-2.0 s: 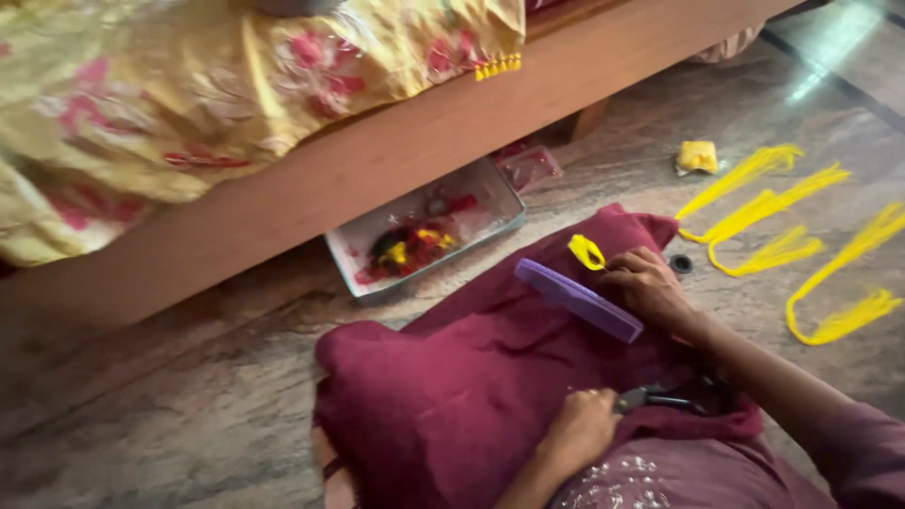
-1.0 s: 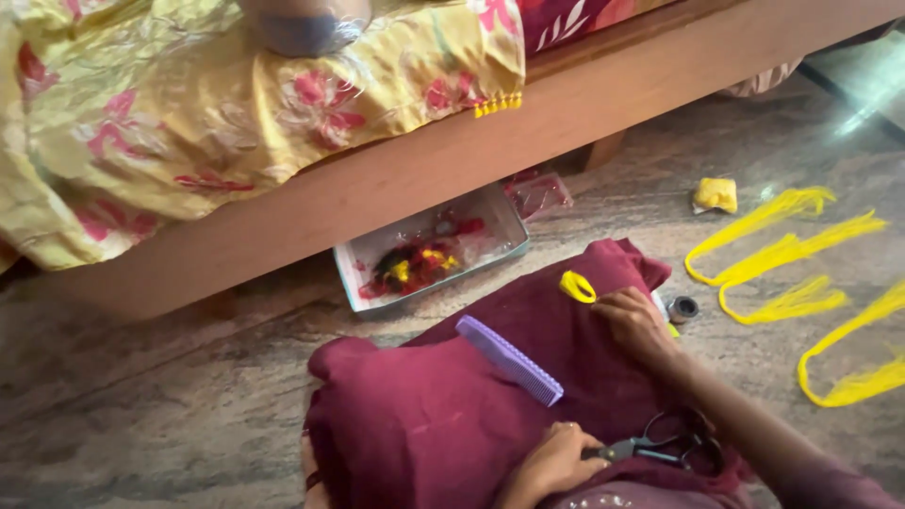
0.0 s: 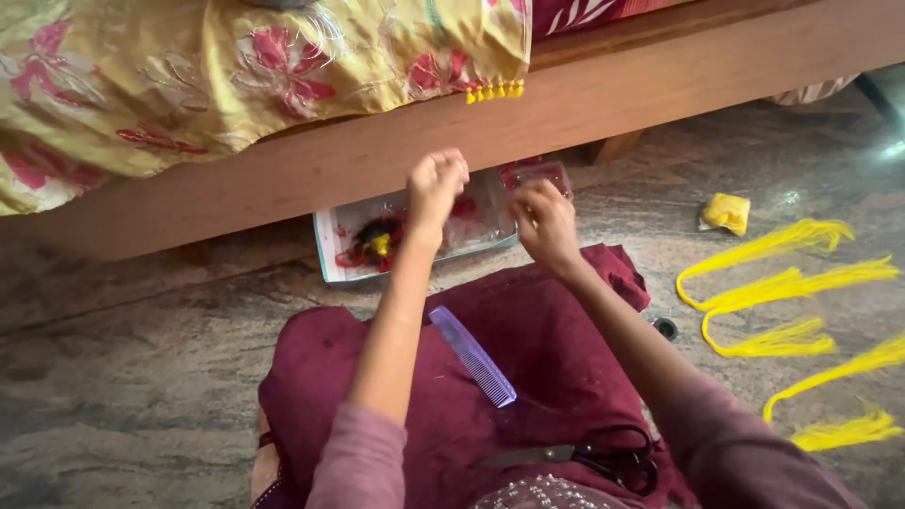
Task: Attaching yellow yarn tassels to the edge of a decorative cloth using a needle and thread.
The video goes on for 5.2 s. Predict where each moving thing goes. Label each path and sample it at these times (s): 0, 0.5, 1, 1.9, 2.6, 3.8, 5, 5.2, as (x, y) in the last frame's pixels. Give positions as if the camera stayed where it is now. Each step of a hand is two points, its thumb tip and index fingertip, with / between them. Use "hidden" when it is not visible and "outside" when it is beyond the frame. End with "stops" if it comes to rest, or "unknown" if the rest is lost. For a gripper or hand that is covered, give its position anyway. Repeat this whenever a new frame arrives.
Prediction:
small yellow yarn tassel: (494, 212) (463, 172) (459, 155) (469, 138) (455, 155) (463, 159) (462, 153) (457, 159)
sewing needle: hidden (453, 114) (452, 112) hidden (456, 88) hidden hidden hidden
yellow floral cloth: (240, 78) (240, 78) (240, 78) (261, 56) (265, 56) (237, 56) (242, 61) (244, 61)
left hand: (462, 165)/(464, 158) (417, 116)/(424, 96) (418, 108)/(426, 97) (443, 83)/(450, 82) (440, 79)/(444, 79) (431, 91)/(438, 92) (433, 96)/(440, 95) (435, 97)/(440, 99)
right hand: (517, 205)/(511, 199) (460, 137)/(457, 135) (458, 119)/(454, 116) (464, 104)/(459, 100) (459, 104)/(453, 105) (455, 118)/(451, 113) stops

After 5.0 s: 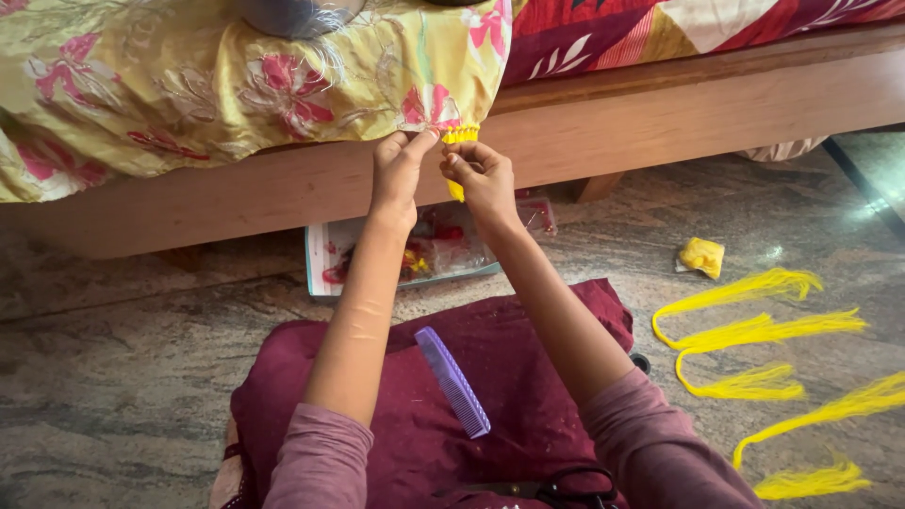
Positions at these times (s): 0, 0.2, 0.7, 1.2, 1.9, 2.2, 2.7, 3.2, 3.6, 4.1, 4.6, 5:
small yellow yarn tassel: (455, 188) (450, 194) (444, 201) (446, 182) (450, 170) (449, 156) (460, 144) (467, 153) (467, 151) (459, 152) (459, 152) (456, 145)
sewing needle: hidden hidden (446, 139) hidden hidden hidden hidden hidden (463, 64) (465, 62) (468, 56) hidden
left hand: (429, 132)/(437, 131) (432, 133)/(437, 134) (424, 129)/(436, 128) (434, 127)/(442, 132) (437, 126)/(443, 130) (440, 131)/(445, 129) (449, 125)/(456, 98) (448, 129)/(470, 114) (453, 126)/(468, 102) (445, 127)/(464, 108) (441, 129)/(463, 120) (438, 136)/(464, 126)
right hand: (450, 155)/(445, 152) (448, 155)/(441, 151) (447, 153)/(440, 153) (463, 151)/(468, 144) (463, 132)/(466, 124) (463, 107)/(466, 103) (470, 90)/(473, 85) (464, 82)/(464, 75) (461, 88)/(455, 85) (460, 82)/(454, 80) (463, 73)/(457, 74) (471, 56)/(467, 58)

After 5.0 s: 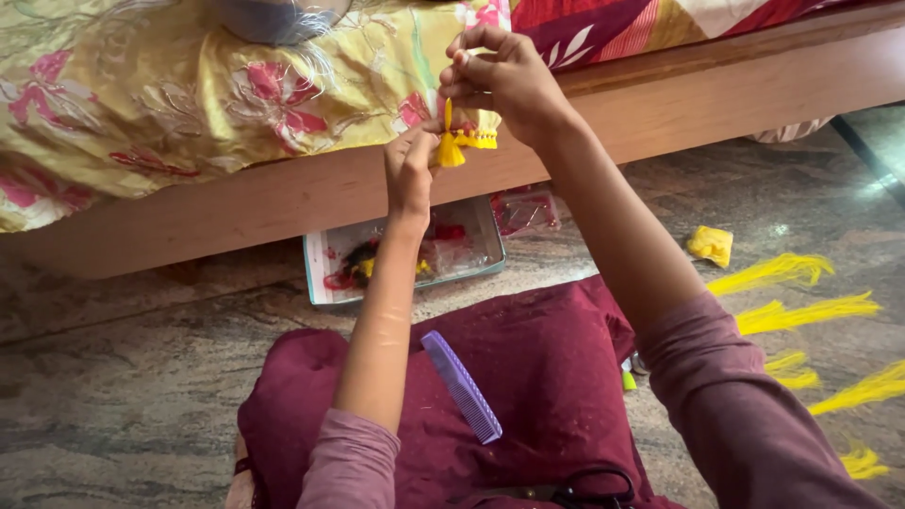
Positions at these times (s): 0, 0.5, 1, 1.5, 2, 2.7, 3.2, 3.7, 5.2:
small yellow yarn tassel: (448, 144) (453, 145) (451, 152) (447, 150) (447, 147) (477, 205) (456, 199) (460, 190) (456, 174)
left hand: (430, 136)/(456, 124) (449, 137)/(439, 119) (442, 141)/(424, 145) (441, 149)/(424, 157) (424, 133)/(426, 132) (429, 130)/(440, 130) (428, 133)/(434, 137) (426, 133)/(434, 135) (423, 131)/(431, 127)
right hand: (459, 53)/(455, 55) (476, 71)/(472, 72) (465, 201)/(457, 193) (466, 145)/(453, 149) (456, 149)/(439, 149) (489, 213)/(475, 215) (451, 163)/(445, 156) (447, 156)/(439, 151) (445, 150)/(440, 143)

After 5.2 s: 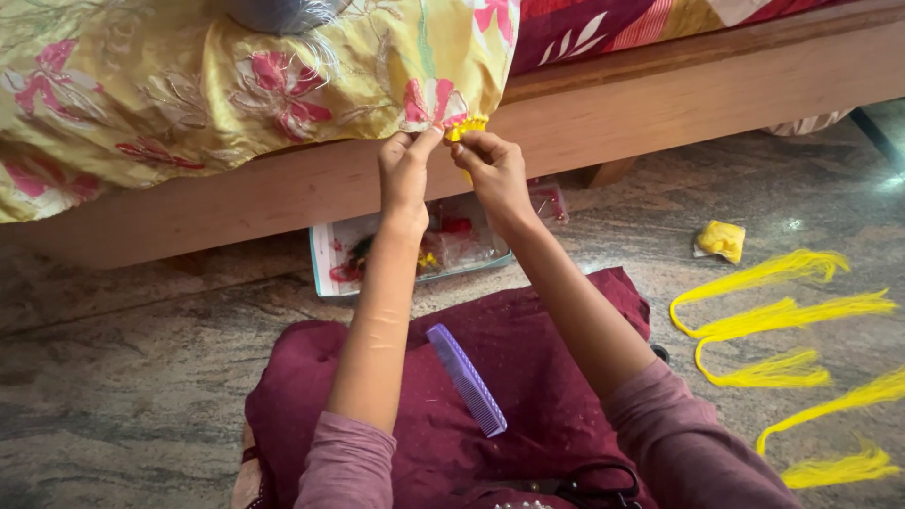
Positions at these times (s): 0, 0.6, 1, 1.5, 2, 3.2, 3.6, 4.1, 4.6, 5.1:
small yellow yarn tassel: (467, 173) (466, 180) (467, 180) (465, 182) (463, 180) (469, 156) (465, 151) (465, 156) (466, 146) (464, 153)
yellow floral cloth: (249, 83) (247, 83) (247, 83) (248, 85) (248, 86) (249, 91) (260, 98) (258, 98) (251, 90) (250, 91)
left hand: (434, 128)/(441, 125) (432, 128)/(441, 128) (432, 128)/(441, 129) (432, 130)/(442, 131) (432, 129)/(442, 130) (462, 134)/(472, 117) (458, 122)/(477, 120) (453, 125)/(475, 122) (463, 135)/(466, 115) (458, 141)/(439, 140)
right hand: (455, 148)/(451, 140) (453, 149)/(448, 143) (453, 149)/(447, 141) (453, 150)/(445, 145) (450, 149)/(443, 144) (470, 101)/(470, 94) (464, 72)/(462, 79) (468, 65)/(466, 74) (486, 65)/(480, 66) (473, 206)/(465, 199)

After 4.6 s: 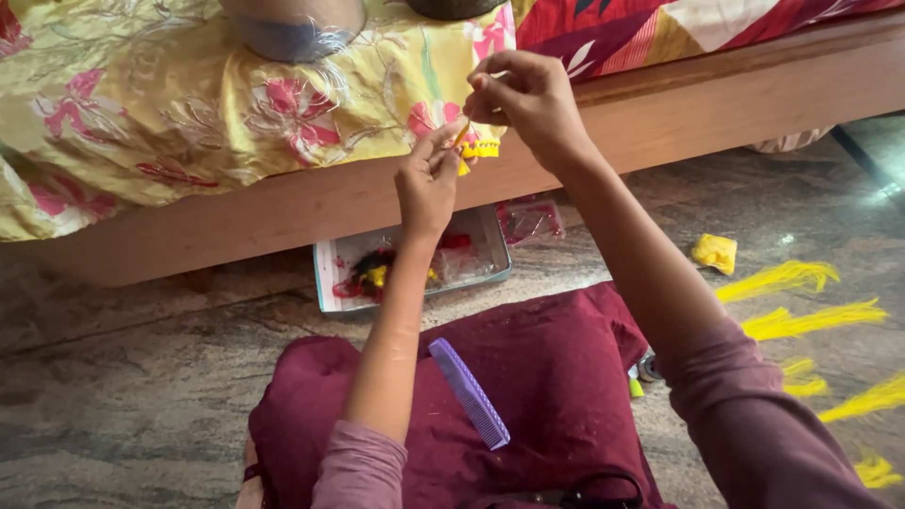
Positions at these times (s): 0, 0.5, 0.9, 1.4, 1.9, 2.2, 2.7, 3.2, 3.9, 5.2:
purple comb: (470, 393) (470, 393) (470, 393) (470, 393) (470, 393) (474, 369) (555, 161) (559, 153) (565, 198) (534, 410)
left hand: (458, 146)/(462, 126) (454, 151)/(435, 151) (454, 160)/(440, 168) (448, 146)/(457, 147) (449, 144)/(461, 143) (447, 142)/(462, 146) (444, 139)/(455, 136) (442, 138)/(453, 138) (450, 143)/(460, 147) (460, 164)/(467, 165)
right hand: (480, 77)/(474, 79) (470, 213)/(462, 207) (462, 148)/(453, 157) (457, 168)/(445, 172) (461, 337)/(474, 320) (464, 360)/(460, 345) (526, 157)/(502, 154) (528, 146)/(506, 144) (526, 168)/(510, 166) (489, 248)/(482, 234)

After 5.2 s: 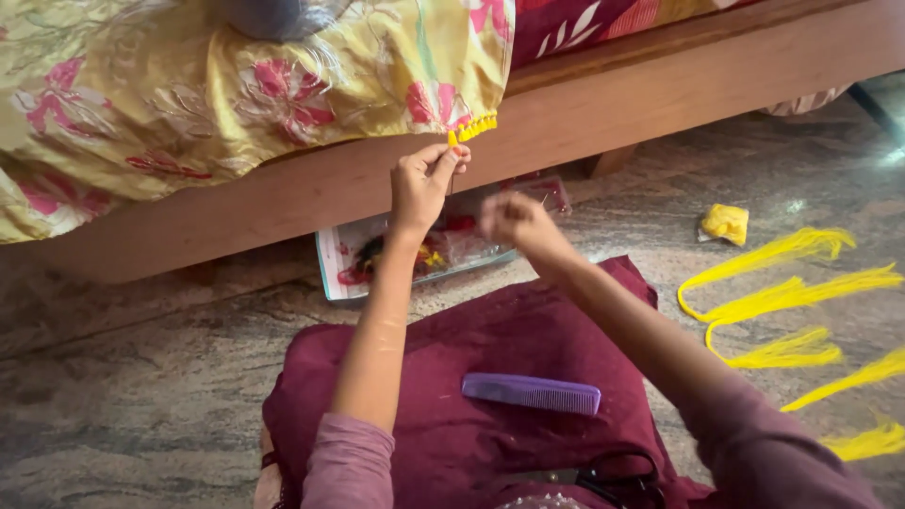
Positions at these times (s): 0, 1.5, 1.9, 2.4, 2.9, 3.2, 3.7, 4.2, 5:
left hand: (456, 148)/(464, 150) (456, 132)/(461, 133) (457, 136)/(455, 152) (458, 135)/(457, 145) (457, 130)/(457, 136) (454, 129)/(452, 134) (446, 134)/(446, 139) (439, 126)/(437, 130) (442, 121)/(442, 131)
right hand: (488, 232)/(481, 219) (499, 147)/(496, 120) (381, 46)/(376, 41) (369, 18)/(373, 20) (386, 15)/(392, 25) (452, 109)/(456, 118) unknown

